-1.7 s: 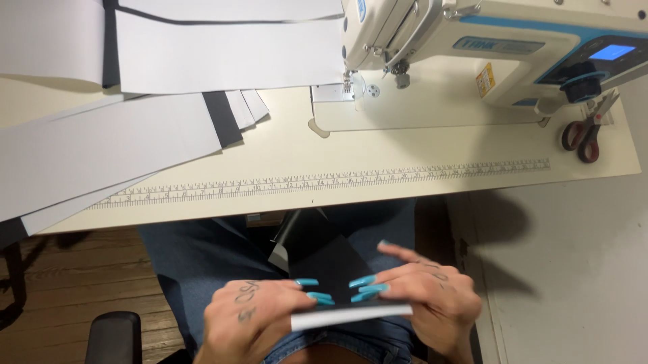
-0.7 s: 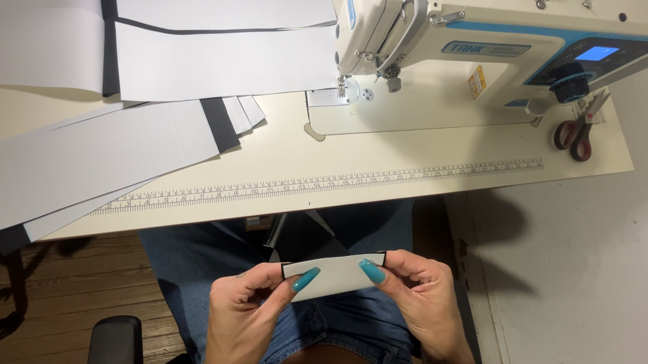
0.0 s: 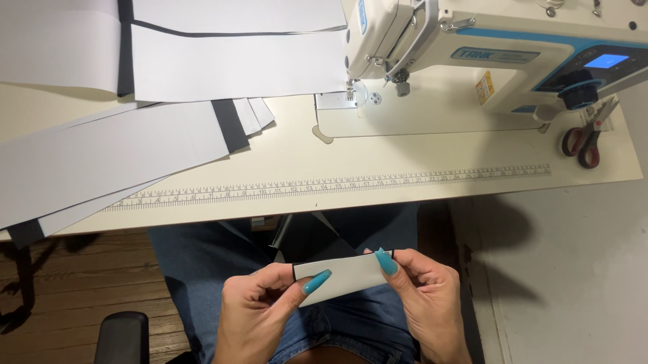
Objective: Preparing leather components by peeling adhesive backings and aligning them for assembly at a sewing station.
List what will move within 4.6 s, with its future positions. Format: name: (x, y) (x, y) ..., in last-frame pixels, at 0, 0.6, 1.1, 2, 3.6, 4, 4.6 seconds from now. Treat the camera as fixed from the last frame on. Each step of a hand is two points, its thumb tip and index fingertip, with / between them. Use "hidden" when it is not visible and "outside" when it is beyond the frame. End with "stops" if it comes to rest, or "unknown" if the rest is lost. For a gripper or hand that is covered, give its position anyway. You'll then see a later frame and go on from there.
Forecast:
long white and black leather strip: (342, 276) (344, 279) (342, 274) (340, 276) (421, 257) (177, 38) (262, 139)
left hand: (316, 280)/(320, 275) (319, 282)/(322, 279) (319, 275)/(317, 284) (316, 278)/(314, 281) (257, 292)/(239, 301) outside (255, 154)/(245, 100)
right hand: (382, 262)/(372, 255) (384, 258)/(374, 254) (384, 255)/(371, 249) (373, 269)/(370, 258) outside (528, 22)/(520, 48) (354, 117)/(354, 115)

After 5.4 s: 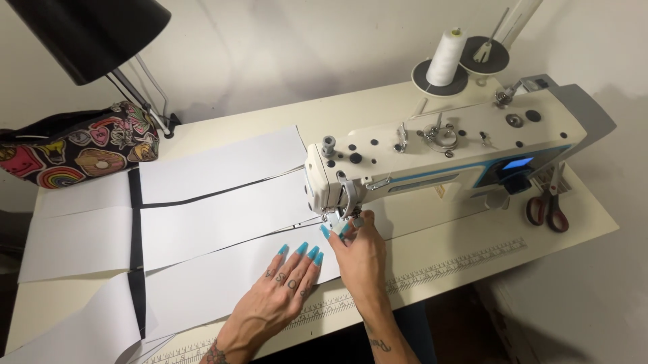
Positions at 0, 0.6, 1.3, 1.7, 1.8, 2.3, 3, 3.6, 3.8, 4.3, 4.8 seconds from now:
long white and black leather strip: (218, 285) (222, 283) (215, 293) (208, 298) (207, 296) (208, 287) (208, 285) (206, 287) (207, 284) (205, 267) (204, 270)
left hand: (306, 283)/(318, 261) (309, 281)/(320, 255) (305, 278)/(323, 254) (310, 278)/(322, 253) (307, 277)/(322, 252) (313, 274)/(318, 248) (308, 274)/(319, 248) (311, 278)/(318, 250) (309, 276)/(316, 248) (299, 255)/(315, 233) (298, 257)/(311, 233)
right hand: (328, 230)/(354, 218) (329, 224)/(345, 222) (343, 307)/(334, 284) (342, 322)/(332, 284) (344, 317)/(333, 284) (460, 234)/(473, 214) (468, 228)/(474, 217) (474, 232)/(496, 209) (471, 232)/(494, 212) (461, 236)/(477, 215) (421, 248)/(427, 231)

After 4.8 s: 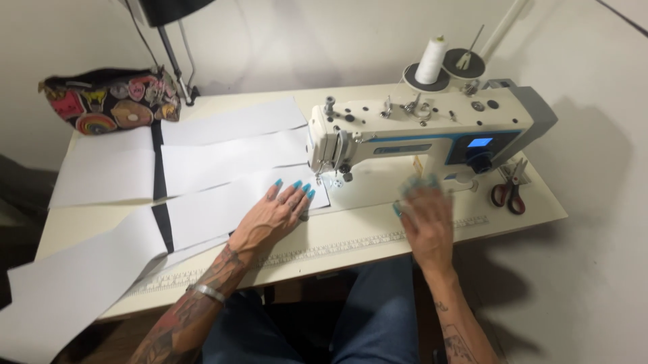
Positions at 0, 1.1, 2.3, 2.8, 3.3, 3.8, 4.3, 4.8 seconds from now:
long white and black leather strip: (213, 214) (211, 210) (212, 193) (209, 193) (209, 194) (234, 176) (221, 164) (213, 185)
stack of white and black strips: hidden (187, 245) (187, 245) (187, 245) (187, 245) (187, 245) (173, 236) (193, 274)
left hand: (294, 215)/(307, 196) (287, 199)/(303, 188) (284, 179)/(302, 172) (285, 184)/(303, 176) (288, 184)/(301, 174) (189, 187)/(211, 165) (148, 163)/(168, 147) (75, 167)/(89, 158)
right hand: (397, 210)/(403, 194) (431, 199)/(459, 179) (439, 200)/(448, 188) (437, 195)/(456, 176) (432, 201)/(462, 182) (434, 213)/(457, 196) (235, 254)/(220, 219) (254, 304)/(241, 261)

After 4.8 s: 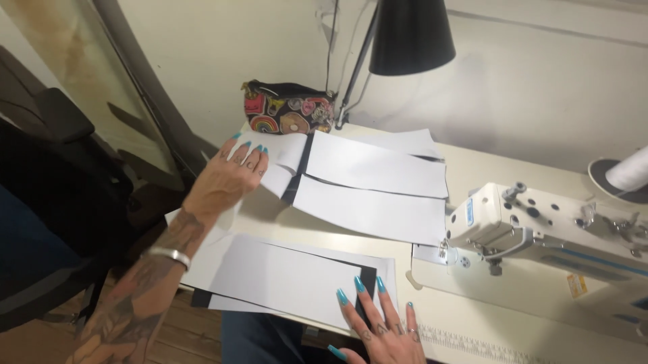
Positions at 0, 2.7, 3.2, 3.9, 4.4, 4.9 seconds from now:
stack of white and black strips: (289, 281) hidden hidden (333, 265) (303, 272) (297, 260)
single white strip: hidden hidden hidden outside (249, 345) (248, 333)
long white and black leather strip: (294, 278) hidden hidden (326, 262) (295, 267) (288, 252)

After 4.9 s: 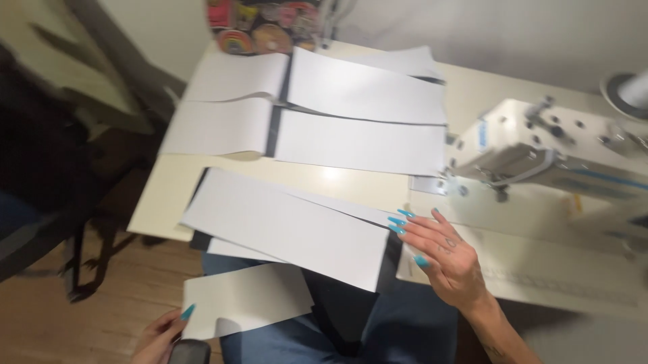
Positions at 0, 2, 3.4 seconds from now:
single white strip: (248, 300) (254, 334) (254, 334)
long white and black leather strip: (289, 226) outside outside
left hand: (186, 316)/(189, 311) outside outside
right hand: (420, 256)/(401, 236) outside outside

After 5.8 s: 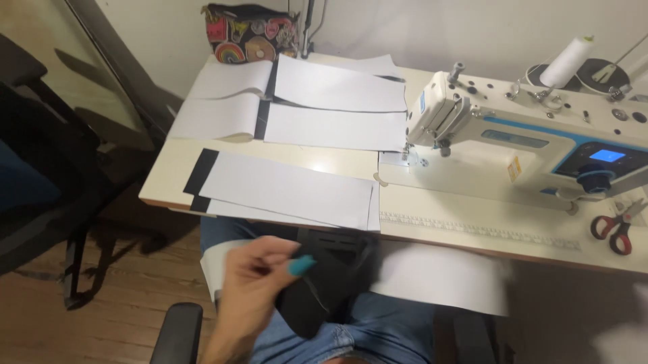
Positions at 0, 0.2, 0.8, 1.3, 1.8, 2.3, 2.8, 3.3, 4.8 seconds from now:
long white and black leather strip: (339, 281) (363, 312) (392, 303) (392, 304) (395, 299) (388, 303) (392, 306) (398, 311) (390, 290)
left hand: (303, 260)/(297, 246) (362, 269)/(370, 267) (385, 266)/(390, 267) (356, 284)/(366, 275) (346, 280)/(368, 291) (372, 291)/(379, 290) (375, 293)/(383, 290) (377, 303)/(384, 291) (378, 302)/(379, 290)

